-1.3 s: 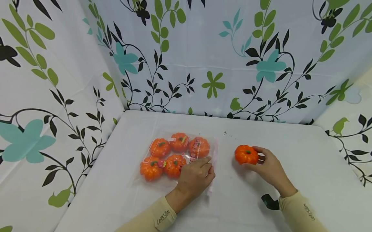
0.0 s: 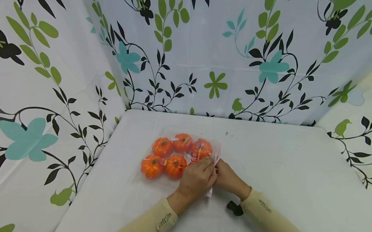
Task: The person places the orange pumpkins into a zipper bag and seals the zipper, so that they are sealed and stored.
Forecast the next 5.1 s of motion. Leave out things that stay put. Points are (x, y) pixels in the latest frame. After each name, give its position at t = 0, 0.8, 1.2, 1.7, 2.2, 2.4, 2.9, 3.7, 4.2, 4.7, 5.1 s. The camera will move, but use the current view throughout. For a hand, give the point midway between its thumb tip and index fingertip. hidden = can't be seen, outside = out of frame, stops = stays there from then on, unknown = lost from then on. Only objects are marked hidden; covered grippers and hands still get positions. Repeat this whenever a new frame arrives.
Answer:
left hand: (212, 166) (212, 165) (213, 165) (216, 176) (214, 186) (213, 194) (207, 197) (208, 197) (206, 197) stops
right hand: (201, 167) (209, 170) (210, 169) (219, 172) (222, 179) (221, 183) (216, 194) (209, 196) (210, 181) (210, 168) (211, 162)

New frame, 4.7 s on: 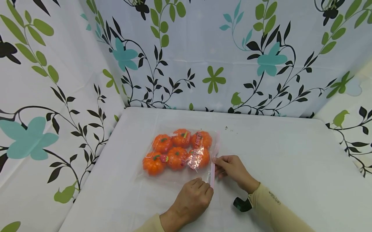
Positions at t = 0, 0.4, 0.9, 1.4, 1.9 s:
left hand: (205, 190) (205, 190) (205, 194) (205, 197) unknown
right hand: (210, 163) (211, 157) (216, 146) (220, 136) unknown

